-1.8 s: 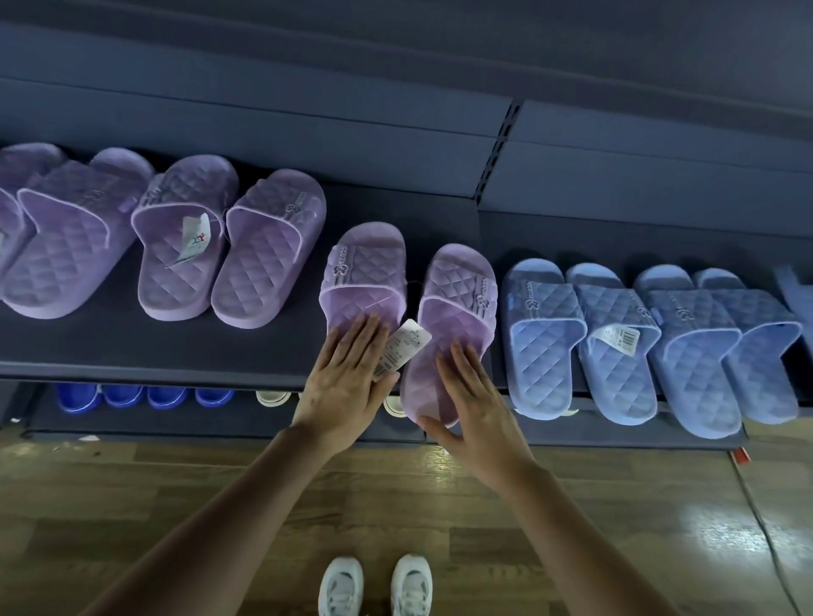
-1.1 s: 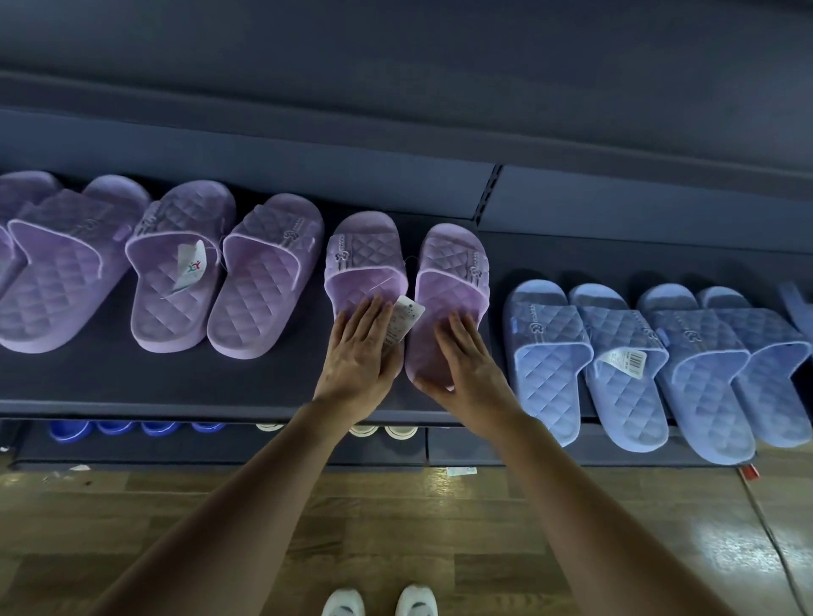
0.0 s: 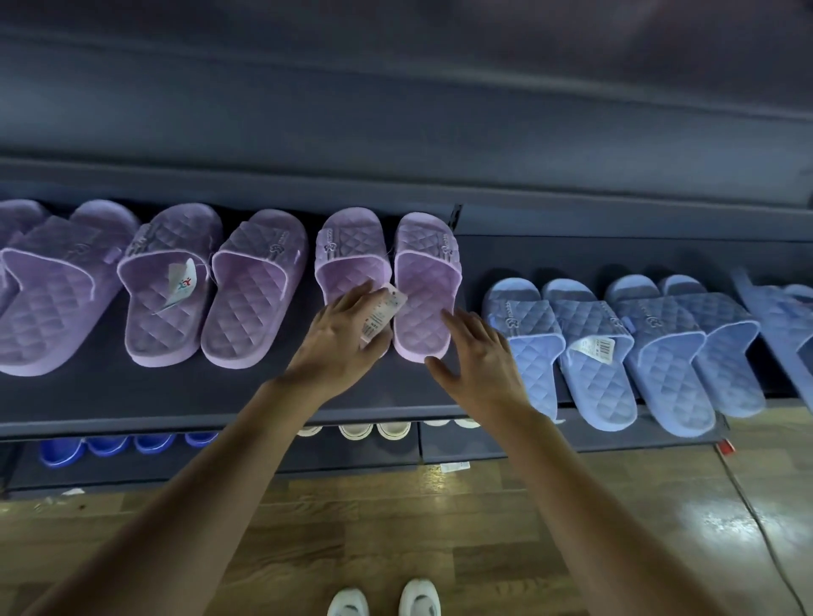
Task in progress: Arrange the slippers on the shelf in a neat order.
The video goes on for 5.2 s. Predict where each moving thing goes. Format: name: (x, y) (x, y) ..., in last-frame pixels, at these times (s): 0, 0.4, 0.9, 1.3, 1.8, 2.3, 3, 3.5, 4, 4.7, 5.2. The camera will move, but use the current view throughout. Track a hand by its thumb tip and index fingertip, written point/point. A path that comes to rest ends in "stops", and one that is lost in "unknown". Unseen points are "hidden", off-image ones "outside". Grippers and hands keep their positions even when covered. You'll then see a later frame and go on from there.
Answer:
blue quilted slipper with tag: (591, 354) (591, 354) (591, 354) (591, 354) (591, 354) (591, 354) (606, 351) (614, 351) (610, 351) (598, 342) (602, 341)
left hand: (392, 329)/(388, 290) (396, 368)/(393, 307) (521, 398)/(478, 309) (716, 406)/(618, 339) (659, 418)/(633, 363) (610, 379)/(614, 340) (607, 390)/(612, 376) (625, 402)/(626, 394) (560, 392)/(537, 360) (568, 370)/(533, 330) (562, 361)/(527, 331)
right hand: (424, 352)/(441, 301) (534, 419)/(543, 370) (809, 514)/(776, 419) outside (775, 449)/(745, 406) (717, 434)/(678, 393) (662, 425)/(653, 386) (642, 403)/(637, 366) (594, 388)/(577, 353) (576, 372)/(571, 341) (593, 383)/(585, 338)

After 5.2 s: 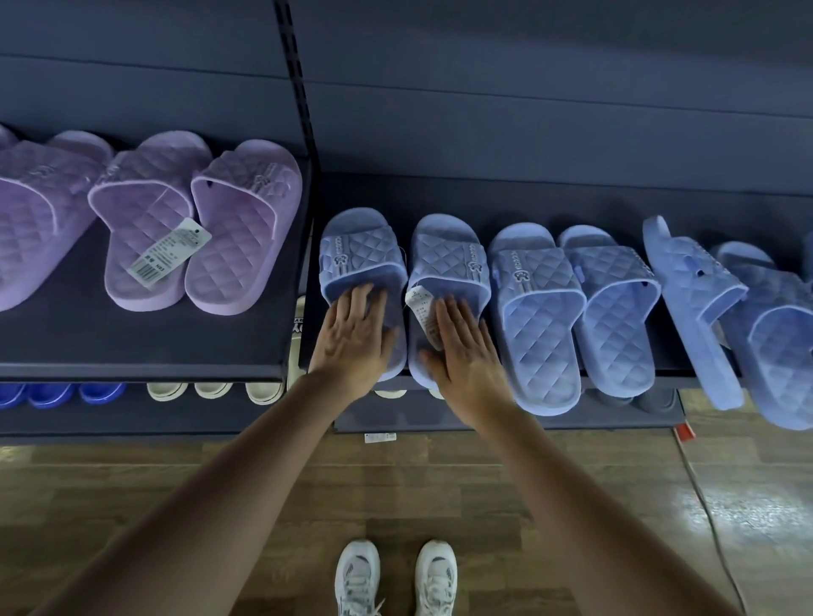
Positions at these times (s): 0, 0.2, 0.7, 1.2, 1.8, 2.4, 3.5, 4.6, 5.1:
blue quilted slipper: (362, 291) (362, 289) (362, 256) (361, 236) stops
blue quilted slipper with tag: (447, 297) (447, 291) (441, 256) (438, 237) stops
blue quilted slipper: (536, 319) (536, 319) (536, 319) (536, 319) (536, 319) (536, 319) (535, 303) (522, 246) (523, 247)
blue quilted slipper: (611, 311) (611, 311) (611, 311) (611, 311) (611, 311) (611, 311) (615, 299) (587, 245) (592, 242)
left hand: (398, 320)/(378, 285) (395, 329)/(379, 282) (390, 290)/(381, 245) (388, 264)/(379, 223) (405, 301)/(400, 269) (521, 350)/(504, 323) (577, 344)/(537, 319) (554, 281)/(541, 237) (550, 288)/(538, 247)
right hand: (423, 347)/(441, 295) (417, 331)/(439, 283) (419, 288)/(433, 244) (416, 265)/(430, 228) (454, 290)/(464, 246) (620, 380)/(622, 336) (593, 366)/(588, 308) (568, 277)/(576, 238) (577, 282)/(583, 239)

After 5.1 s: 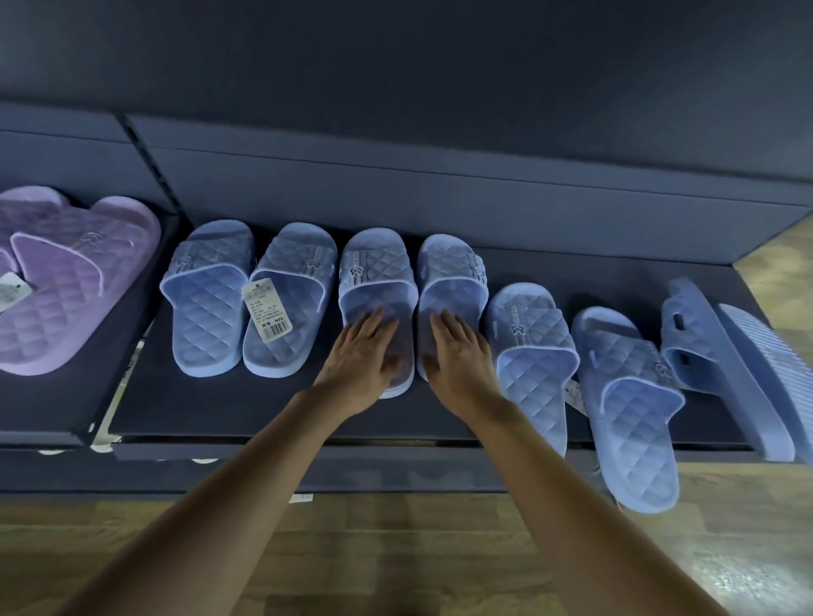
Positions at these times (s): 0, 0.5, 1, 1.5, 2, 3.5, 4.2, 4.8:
blue quilted slipper with tag: (532, 365) (532, 365) (532, 365) (528, 365) (521, 367) (525, 369) (518, 367) (519, 325)
blue quilted slipper: (629, 406) (629, 406) (629, 406) (627, 402) (630, 394) (628, 393) (610, 379) (596, 324)
left hand: (398, 352)/(394, 308) (417, 387)/(407, 346) (558, 416)/(529, 378) (598, 436)/(589, 386) (573, 451)/(583, 414) (537, 392)/(527, 409) (542, 395)/(520, 368) (554, 341)/(525, 318)
right hand: (424, 346)/(436, 302) (505, 428)/(522, 384) (626, 456)/(635, 398) (630, 463)/(651, 405) (618, 475)/(650, 411) (619, 460)/(624, 411) (593, 422)/(596, 398) (575, 364)/(593, 328)

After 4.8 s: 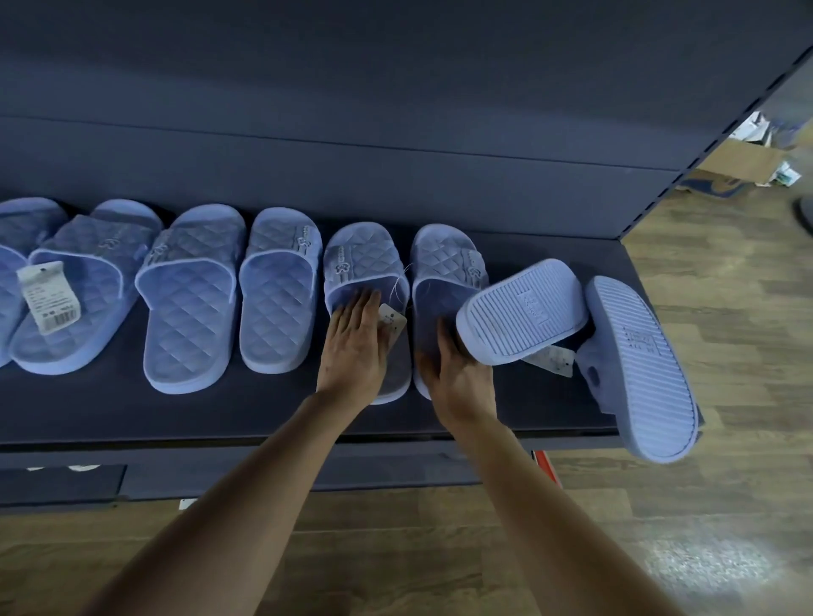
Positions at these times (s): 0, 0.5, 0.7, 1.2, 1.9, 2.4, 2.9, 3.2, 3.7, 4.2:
blue quilted slipper with ribbed sole: (522, 311) (522, 311) (522, 311) (522, 311) (548, 304) (542, 305) (666, 276) (694, 259) (706, 306) (753, 375)
blue quilted slipper with ribbed sole: (640, 368) (640, 368) (640, 368) (640, 368) (683, 370) (711, 361) (761, 378) (761, 380) outside outside
left hand: (389, 324)/(372, 301) (389, 314)/(371, 288) (389, 315)/(374, 273) (413, 357)/(408, 310) (513, 338)/(474, 283) (489, 309)/(477, 308) (592, 296)/(577, 296) (619, 286)/(600, 276) (651, 335)/(641, 318) (762, 440)/(763, 403)
right hand: (416, 349)/(444, 310) (414, 337)/(445, 305) (421, 354)/(444, 309) (536, 420)/(550, 375) (622, 416)/(668, 354) (624, 399)/(669, 342) (672, 391)/(652, 387) (668, 382)/(624, 381) (657, 389)/(642, 380) (725, 385)/(698, 377)

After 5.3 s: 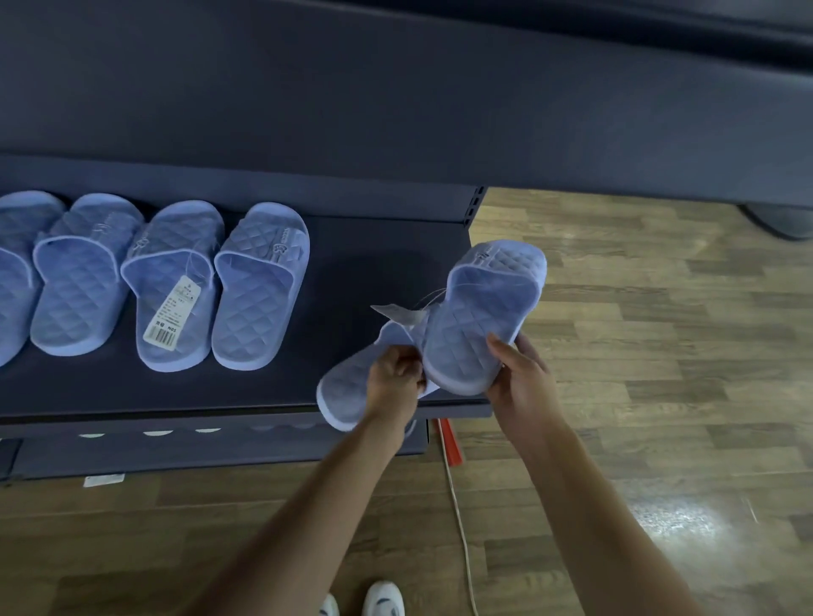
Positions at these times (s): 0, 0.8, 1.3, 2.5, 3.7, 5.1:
blue quilted slipper with ribbed sole: (484, 316) (413, 289) (372, 309) (326, 351) (352, 339) (354, 326)
blue quilted slipper with ribbed sole: (372, 376) (405, 379) (405, 379) (416, 364) (435, 349) (432, 320)
left hand: (418, 364)/(430, 370) (442, 294)/(389, 274) (376, 303)/(393, 307) (323, 335)/(327, 318) (344, 385)/(313, 333) (375, 363)/(365, 313)
right hand: (482, 337)/(478, 317) (404, 339)/(412, 295) (399, 359)/(404, 343) (430, 367)/(466, 332) (428, 377)/(438, 354) (406, 354)/(432, 319)

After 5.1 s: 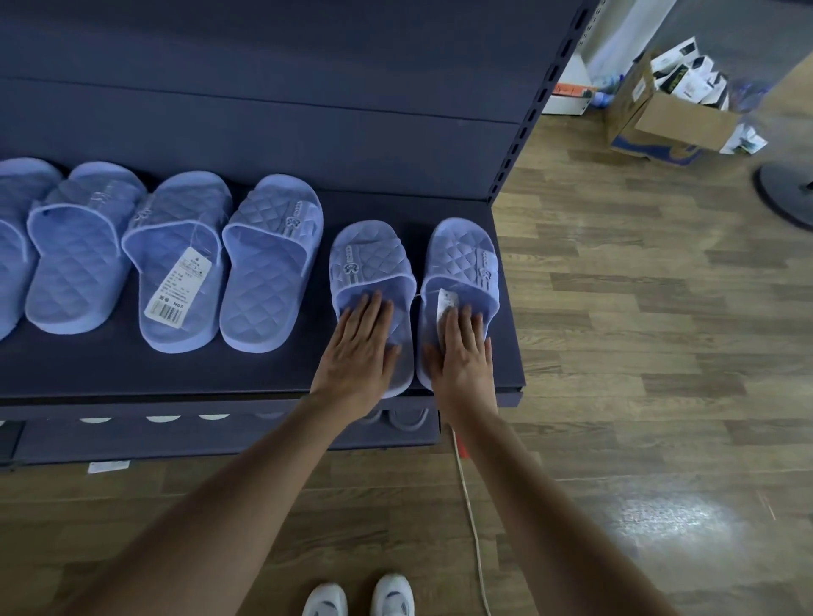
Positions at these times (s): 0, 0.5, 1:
blue quilted slipper with ribbed sole: (373, 306) (370, 270) (368, 262)
blue quilted slipper with ribbed sole: (457, 301) (444, 267) (442, 258)
left hand: (397, 346)/(384, 293) (393, 292)/(381, 252) (387, 283)/(378, 244)
right hand: (429, 337)/(456, 301) (420, 299)/(442, 263) (417, 292)/(439, 255)

